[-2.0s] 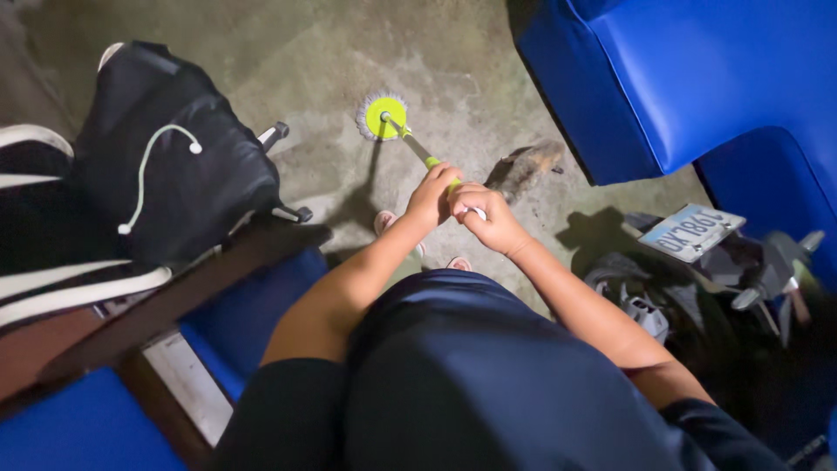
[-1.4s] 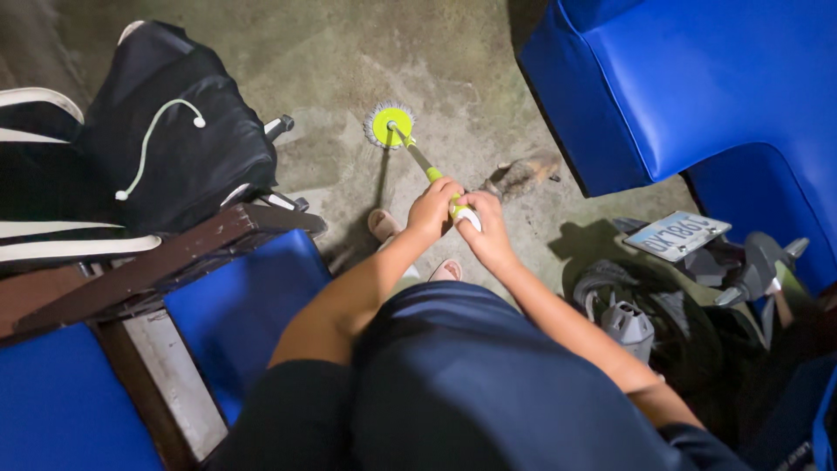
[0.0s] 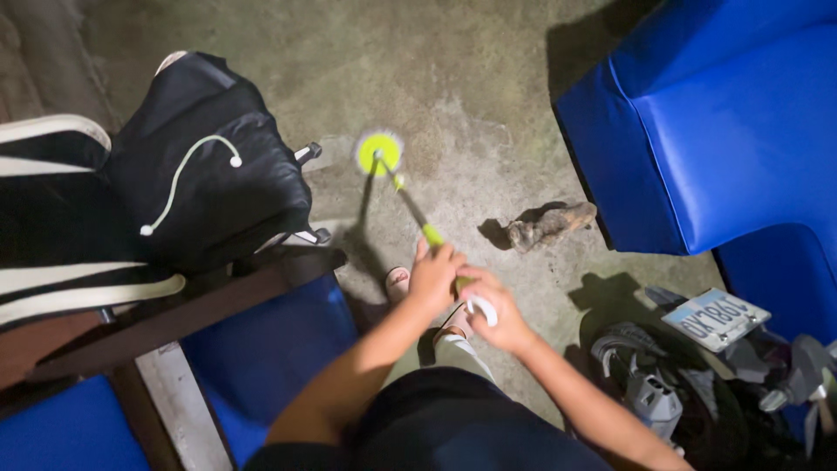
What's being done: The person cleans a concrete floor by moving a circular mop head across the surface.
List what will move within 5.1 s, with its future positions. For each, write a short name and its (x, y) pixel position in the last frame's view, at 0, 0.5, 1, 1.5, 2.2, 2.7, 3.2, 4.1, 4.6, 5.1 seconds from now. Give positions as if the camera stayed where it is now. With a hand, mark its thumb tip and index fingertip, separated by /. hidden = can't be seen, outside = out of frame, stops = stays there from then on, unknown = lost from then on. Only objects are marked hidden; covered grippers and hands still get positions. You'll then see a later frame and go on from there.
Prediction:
lime green spin mop: (416, 213) (379, 197) (457, 250) (450, 244) (506, 279) (492, 242) (509, 263) (497, 257) (497, 207) (507, 241)
left hand: (458, 281)/(460, 262) (422, 250)/(423, 235) (497, 315)/(507, 297) (480, 291)/(488, 284) (515, 339)/(535, 313) (500, 284)/(519, 271) (513, 316)/(533, 314) (469, 328)/(504, 320) (475, 272)/(498, 261) (476, 302)/(515, 292)
right hand: (476, 315)/(465, 298) (429, 282)/(418, 270) (521, 348)/(500, 329) (488, 306)/(485, 306) (552, 353)/(549, 351) (518, 297)/(516, 298) (532, 321)/(529, 328) (507, 328)/(498, 337) (497, 259)/(490, 265) (514, 296)/(505, 305)

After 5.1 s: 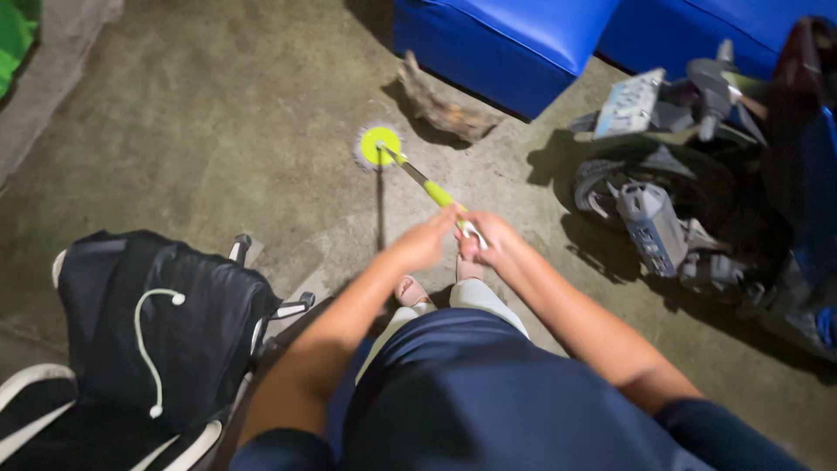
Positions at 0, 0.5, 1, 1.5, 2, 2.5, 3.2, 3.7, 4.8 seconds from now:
lime green spin mop: (420, 178) (448, 213) (459, 206) (497, 219) (515, 203) (494, 141) (516, 152) (499, 195) (526, 200)
left hand: (435, 241)/(457, 209) (480, 279)/(497, 247) (474, 260)/(484, 230) (508, 282)/(519, 250) (516, 266)/(535, 244) (486, 226)/(497, 201) (513, 227)/(527, 218) (511, 248)/(508, 235) (538, 257)/(539, 267)
right hand: (462, 214)/(462, 226) (500, 275)/(494, 291) (494, 260)/(486, 254) (539, 278)/(531, 291) (552, 269)/(549, 262) (508, 185)/(505, 188) (529, 204)/(524, 209) (522, 257)/(517, 260) (556, 265)/(549, 268)

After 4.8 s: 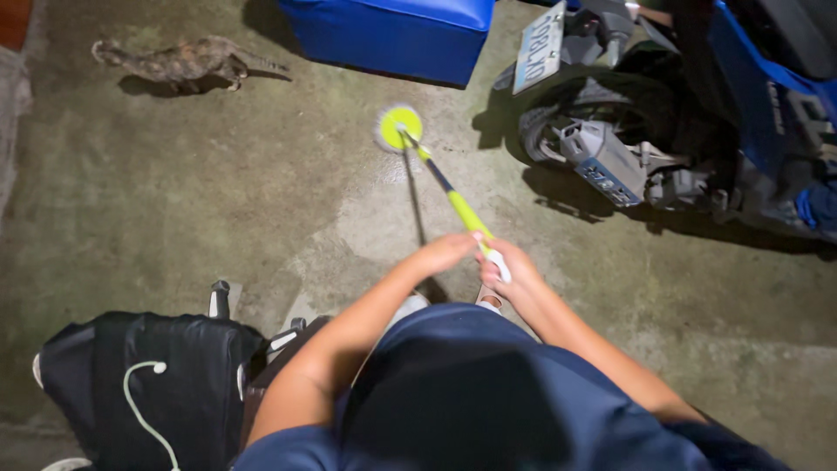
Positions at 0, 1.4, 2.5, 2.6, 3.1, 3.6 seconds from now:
lime green spin mop: (445, 184) (505, 174) (507, 170) (508, 181) (509, 147) (515, 98)
left hand: (473, 236)/(480, 245) (529, 240)/(524, 241) (512, 239)/(512, 251) (512, 257)/(510, 269) (509, 233)/(510, 232) (512, 184)/(510, 176)
right hand: (488, 241)/(483, 246) (522, 221)/(517, 226) (511, 238)/(506, 247) (516, 258)/(508, 265) (507, 230)/(501, 225) (513, 158)/(507, 159)

